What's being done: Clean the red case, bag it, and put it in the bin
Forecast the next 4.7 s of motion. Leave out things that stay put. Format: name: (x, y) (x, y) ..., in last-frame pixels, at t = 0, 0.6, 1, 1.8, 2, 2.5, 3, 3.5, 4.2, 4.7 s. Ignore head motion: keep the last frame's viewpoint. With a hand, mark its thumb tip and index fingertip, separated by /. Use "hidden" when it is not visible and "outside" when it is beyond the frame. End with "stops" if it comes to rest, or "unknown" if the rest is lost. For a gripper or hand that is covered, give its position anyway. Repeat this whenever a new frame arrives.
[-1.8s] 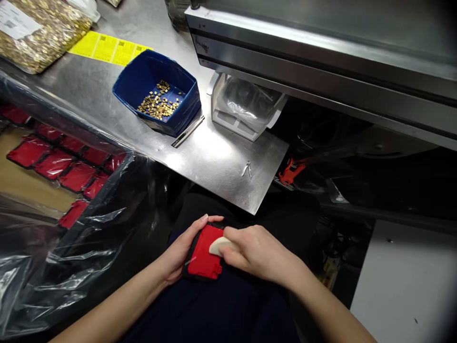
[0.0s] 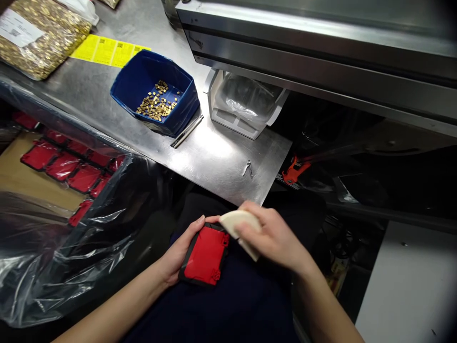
red case with black rim: (205, 255) (207, 254) (206, 252) (211, 253) (210, 254) (210, 253) (209, 250) (208, 248) (189, 234) (178, 239)
beige half-round sponge pad: (241, 228) (217, 267) (211, 253) (220, 257) (225, 261) (225, 260) (226, 245) (208, 246) (226, 150) (226, 150)
orange air blow gun: (295, 171) (295, 171) (295, 171) (295, 171) (295, 171) (295, 171) (295, 171) (295, 171) (299, 170) (281, 189)
left hand: (206, 217)/(222, 220) (210, 217)/(226, 223) (214, 216)/(226, 225) (220, 217)/(229, 231) (221, 216)/(230, 230) (220, 214)/(229, 228) (220, 214)/(228, 228) (219, 214)/(226, 233) (186, 208)/(202, 206) (174, 216)/(186, 207)
right hand: (235, 228)/(235, 230) (225, 274)/(225, 275) (223, 264)/(226, 263) (231, 269)/(232, 271) (233, 268)/(234, 272) (232, 263)/(234, 265) (230, 258)/(230, 257) (217, 257)/(220, 254) (298, 181)/(292, 170) (287, 190)/(281, 183)

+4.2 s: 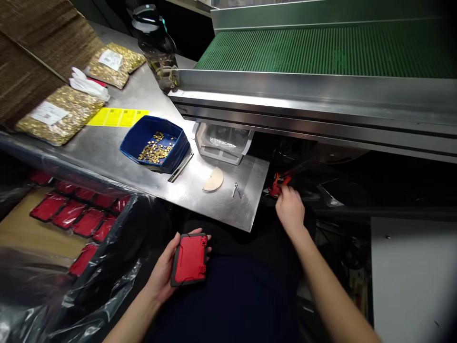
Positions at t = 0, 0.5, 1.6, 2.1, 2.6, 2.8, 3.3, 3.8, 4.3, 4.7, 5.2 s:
red case with black rim: (191, 259) (181, 265) (178, 255) (212, 255) (201, 250) (201, 251) (199, 256) (234, 242) (241, 218) (241, 210) (241, 210)
orange air blow gun: (279, 185) (270, 204) (254, 247) (242, 251) (283, 214) (277, 193) (280, 186) stops
left hand: (186, 234)/(201, 230) (176, 242)/(186, 234) (168, 243)/(176, 221) (201, 269)/(226, 229) (198, 237)/(202, 225) (199, 234)/(202, 225) (197, 239)/(200, 228) (225, 219)/(236, 219) (235, 180)/(235, 183) unknown
right hand: (280, 195)/(274, 185) (275, 204)/(269, 198) (247, 264)/(264, 260) (244, 264)/(259, 257) (281, 214)/(274, 206) (280, 191)/(274, 182) (283, 193)/(281, 178) (256, 226)/(248, 226) (253, 212)/(245, 223) (257, 215)/(255, 230) (272, 242)/(266, 253)

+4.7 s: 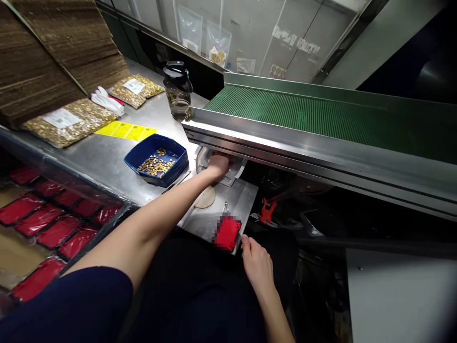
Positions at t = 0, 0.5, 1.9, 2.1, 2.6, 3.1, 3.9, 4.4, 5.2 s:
red case with black rim: (228, 232) (228, 232) (228, 232) (228, 232) (228, 232) (238, 238) (225, 286) (242, 262) (251, 244)
small clear plastic bag: hidden hidden (241, 259) (233, 244) (202, 289) (203, 267) (221, 258) (238, 240) (247, 248)
right hand: (245, 237)/(242, 254) (258, 267)/(251, 281) (244, 256)/(255, 272) (248, 254)/(246, 255) (229, 265)/(225, 268) (239, 250)/(238, 248) (231, 305)/(230, 309) (244, 274)/(239, 272) (259, 250)/(250, 253)

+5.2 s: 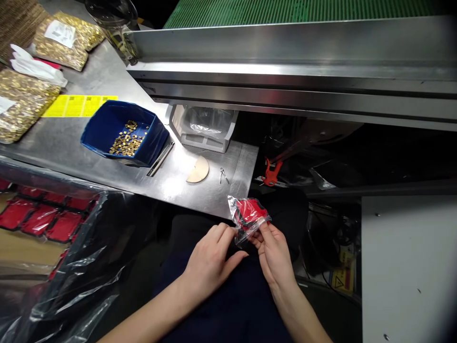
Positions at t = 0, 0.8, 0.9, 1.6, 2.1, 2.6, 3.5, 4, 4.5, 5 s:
red case with black rim: (251, 213) (232, 214) (233, 217) (227, 222) (220, 229) (229, 221) (229, 228) (228, 233) (228, 235) (219, 246)
small clear plastic bag: (247, 217) (227, 215) (228, 217) (228, 227) (221, 229) (227, 213) (232, 220) (232, 226) (229, 230) (221, 243)
left hand: (243, 251)/(239, 240) (209, 223)/(211, 223) (206, 225)/(209, 225) (210, 223)/(216, 221) (197, 226)/(206, 223) (220, 213)/(220, 199) (240, 207)/(242, 207) (238, 218)/(244, 206) (232, 228)/(238, 195) (219, 269)/(233, 222)
right hand: (260, 219)/(252, 221) (247, 214)/(249, 215) (253, 217)/(253, 220) (241, 228)/(246, 209) (253, 230)/(242, 229) (247, 206)/(241, 202) (242, 208)/(243, 207) (246, 220)/(236, 210) (237, 220)/(228, 216) (223, 233)/(214, 236)

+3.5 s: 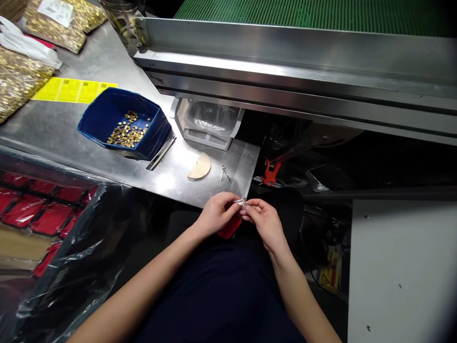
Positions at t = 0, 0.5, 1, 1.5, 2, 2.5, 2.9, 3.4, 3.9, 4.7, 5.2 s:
red case with black rim: (231, 225) (230, 230) (230, 231) (225, 241) (223, 258) (225, 232) (244, 236) (223, 236) (227, 234) (223, 244) (218, 235)
small clear plastic bag: (233, 217) (232, 223) (230, 226) (224, 239) (226, 253) (226, 231) (245, 234) (224, 234) (227, 234) (224, 240) (218, 235)
left hand: (242, 205)/(243, 205) (239, 215)/(245, 203) (233, 224)/(239, 193) (222, 263)/(236, 219) (223, 224)/(232, 230) (235, 253)/(236, 217) (231, 265)/(227, 280) (220, 210)/(228, 229) (213, 196)/(238, 223) (220, 207)/(236, 228) (211, 200)/(236, 205)
right hand: (244, 205)/(244, 205) (247, 217)/(238, 207) (238, 217)/(229, 213) (226, 229)/(217, 232) (222, 267)/(221, 272) (237, 248)/(233, 254) (246, 216)/(243, 218) (230, 237)/(229, 242) (234, 235)/(229, 241) (235, 242)/(232, 258) (223, 248)/(224, 251)

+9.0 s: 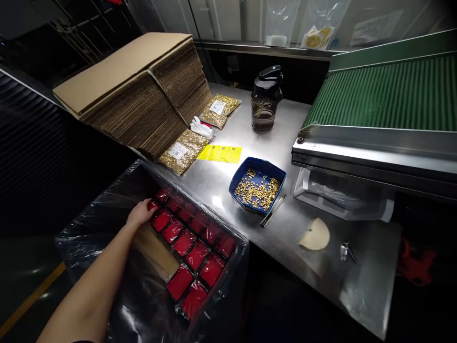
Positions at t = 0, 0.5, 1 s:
left hand: (157, 205)/(153, 200) (165, 207)/(164, 199) (165, 191)/(160, 192)

